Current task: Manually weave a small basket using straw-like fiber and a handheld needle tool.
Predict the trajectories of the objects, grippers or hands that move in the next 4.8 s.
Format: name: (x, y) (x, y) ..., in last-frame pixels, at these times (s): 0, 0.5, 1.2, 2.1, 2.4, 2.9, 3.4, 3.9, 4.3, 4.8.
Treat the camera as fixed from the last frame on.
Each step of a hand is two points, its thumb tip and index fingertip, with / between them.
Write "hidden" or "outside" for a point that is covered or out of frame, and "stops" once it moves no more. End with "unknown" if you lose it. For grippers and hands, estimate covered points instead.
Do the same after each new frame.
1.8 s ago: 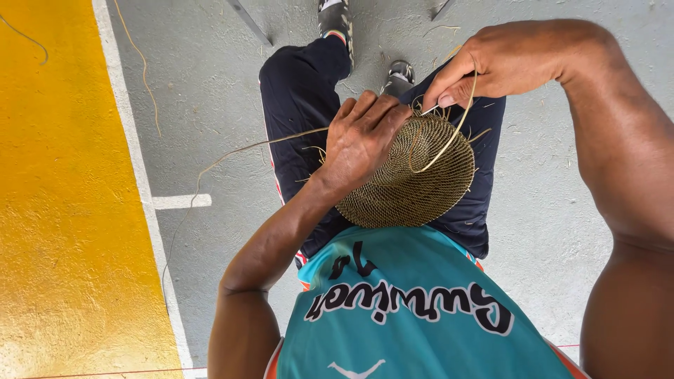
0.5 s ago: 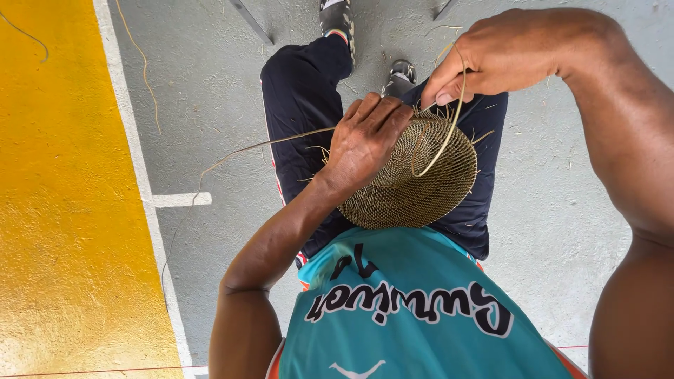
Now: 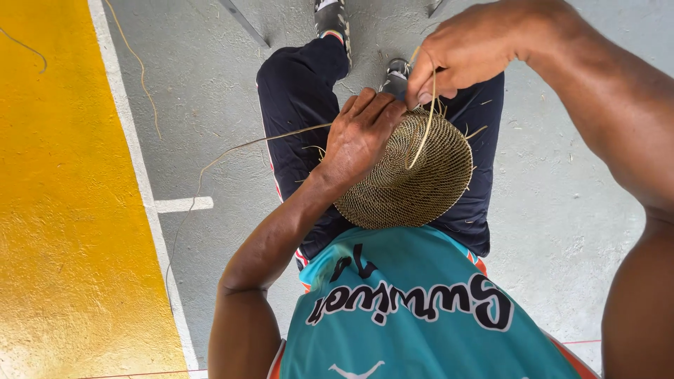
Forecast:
needle tool with blue and brown handle: (422, 104) (419, 102) hidden (386, 178) stops
pale weaving fiber strand: (431, 114) (446, 110) (449, 91) (443, 60) (439, 53) (516, 68) (494, 92) (476, 113) (509, 54) (477, 130)
left hand: (404, 124)/(404, 107) (407, 120)/(399, 106) (399, 106)/(390, 94) (402, 107)/(372, 96) (407, 102)/(382, 95) (404, 101)/(393, 97) (400, 95)/(387, 92) (401, 101)/(390, 94) stops
right hand: (432, 103)/(415, 102) (437, 101)/(414, 96) (470, 93)/(451, 83) (426, 104)/(434, 100) (426, 105)/(433, 101) (601, 44)/(578, 44) unknown

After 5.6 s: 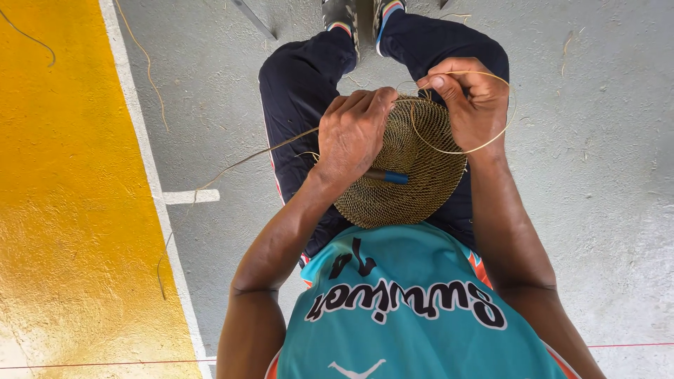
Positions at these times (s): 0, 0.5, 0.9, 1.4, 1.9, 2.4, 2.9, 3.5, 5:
pale weaving fiber strand: (505, 124) (508, 108) (488, 104) (490, 87) (488, 63) (481, 49) (462, 33) (415, 56) (401, 171)
left hand: (393, 104)/(389, 97) (392, 107)/(389, 98) (392, 106)/(388, 99) (389, 99)/(386, 92) (389, 101)/(378, 88) (390, 94)/(390, 85) (389, 102)/(402, 89) (389, 88)/(402, 75) (382, 95)/(400, 78)
right hand: (432, 77)/(431, 78) (429, 79)/(426, 81) (413, 91)/(414, 93) (412, 87)/(413, 90) (415, 96)/(417, 91) (411, 103)/(416, 93) (428, 54)/(434, 60) (401, 96)/(407, 91) (374, 226)/(375, 222)

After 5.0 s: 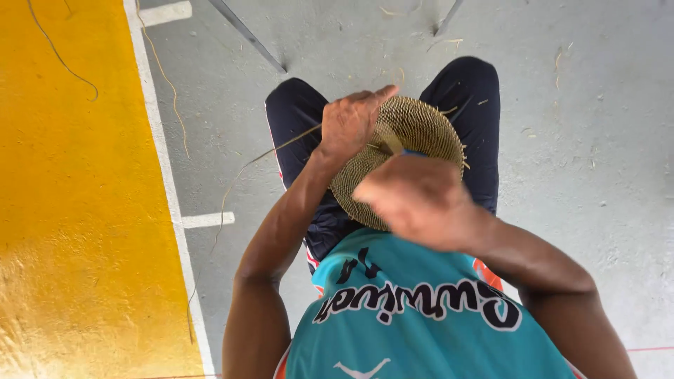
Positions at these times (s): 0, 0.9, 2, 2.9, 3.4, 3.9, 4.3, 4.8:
round woven straw basket: (398, 153) (393, 164) (389, 163) (397, 165) (387, 166) (392, 167) (398, 170) (397, 178)
pale weaving fiber strand: (390, 140) (416, 93) (407, 83) (418, 81) (395, 68) (395, 68) (403, 86) (409, 91)
small metal blade: hidden hidden hidden hidden hidden hidden (412, 90) (402, 102)
left hand: (377, 101)/(392, 85) (385, 107)/(382, 98) (388, 100)/(380, 101) (407, 114)/(405, 102) (391, 97)/(386, 92) (387, 91)/(392, 93) (404, 109)/(401, 112) (398, 115)/(397, 130)
right hand: (369, 194)/(369, 188) (404, 96)/(404, 95) (400, 111)/(398, 107) (419, 49)/(428, 43) unknown

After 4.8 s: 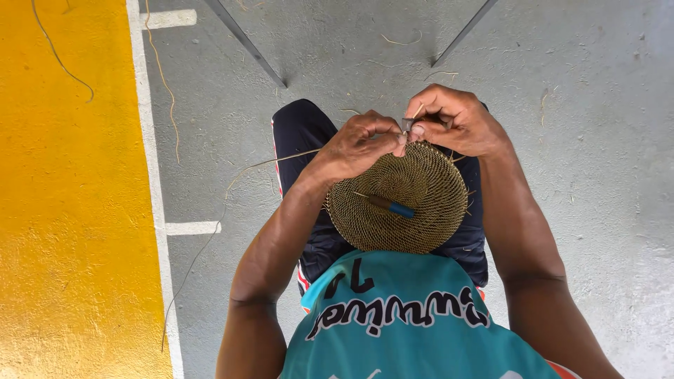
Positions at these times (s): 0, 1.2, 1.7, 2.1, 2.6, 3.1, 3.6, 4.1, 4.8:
round woven straw basket: (397, 197) (399, 193) (400, 193) (400, 192) (388, 191) stops
pale weaving fiber strand: (415, 116) (409, 128) (418, 118) (411, 102) (420, 135) (423, 142) (413, 136) (407, 142) (417, 148)
left hand: (403, 138)/(401, 151) (410, 137)/(405, 138) (410, 131)/(404, 135) (403, 118)/(403, 118) (401, 123)/(388, 111) (390, 132)/(375, 129) (402, 136)/(370, 121) (393, 137)/(370, 126) (377, 137)/(366, 130)
right hand: (415, 129)/(411, 115) (417, 129)/(414, 122) outside unknown

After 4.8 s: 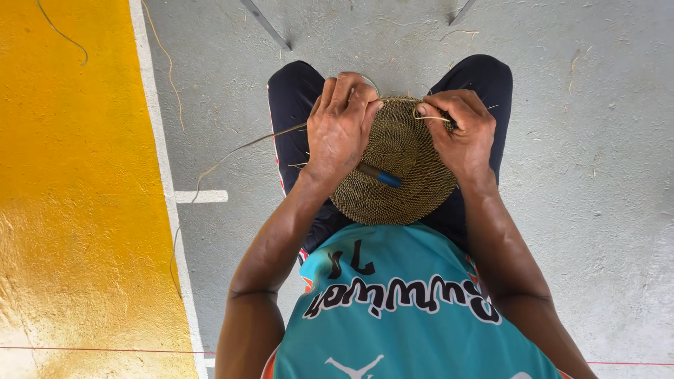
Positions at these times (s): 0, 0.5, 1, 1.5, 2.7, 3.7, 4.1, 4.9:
pale weaving fiber strand: (427, 117) (426, 117) (443, 61) (431, 86) (417, 83) (411, 83) (422, 79) (422, 82)
left hand: (381, 104)/(369, 97) (398, 96)/(391, 95) (390, 96)/(394, 88) (390, 95)/(389, 89) (398, 93)/(387, 89) (410, 97)/(392, 89) (387, 97)/(387, 90) (387, 100)/(389, 89)
right hand: (420, 105)/(426, 101) (421, 107)/(428, 99) (435, 66)/(462, 35) (426, 77)/(429, 67) (405, 99)/(408, 96) (414, 75)/(407, 66) (420, 73)/(422, 69) (420, 75)/(421, 73)

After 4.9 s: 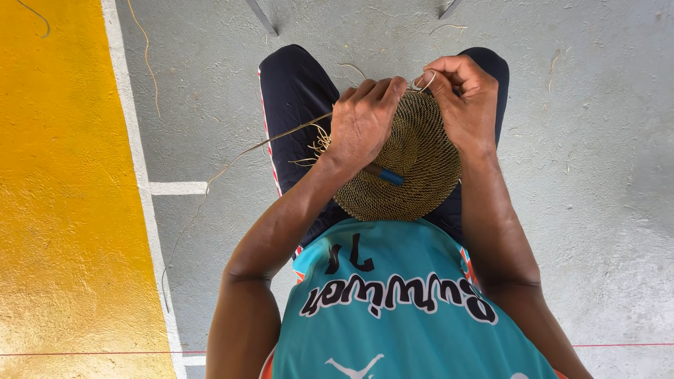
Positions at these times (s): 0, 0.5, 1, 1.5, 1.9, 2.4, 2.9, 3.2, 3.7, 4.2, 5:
pale weaving fiber strand: (431, 79) (431, 80) (426, 83) hidden hidden hidden (406, 78) (417, 76) (417, 79) hidden hidden
left hand: (393, 96)/(396, 85) (396, 95)/(398, 84) (394, 95)/(404, 72) (396, 94)/(417, 65) (394, 93)/(396, 79) (401, 95)/(399, 86) (402, 89)/(391, 76) (389, 93)/(394, 76) (392, 91)/(398, 59) (392, 98)/(413, 68) (391, 92)/(406, 65)
right hand: (428, 72)/(430, 70) (427, 74)/(429, 72) (419, 82)/(418, 80) (413, 95)/(412, 91) (415, 112)/(429, 100) (422, 79)/(427, 80) (408, 71)/(404, 65) (418, 68)/(416, 63) (415, 74)/(414, 69) (414, 85)/(408, 78) (408, 99)/(412, 93)

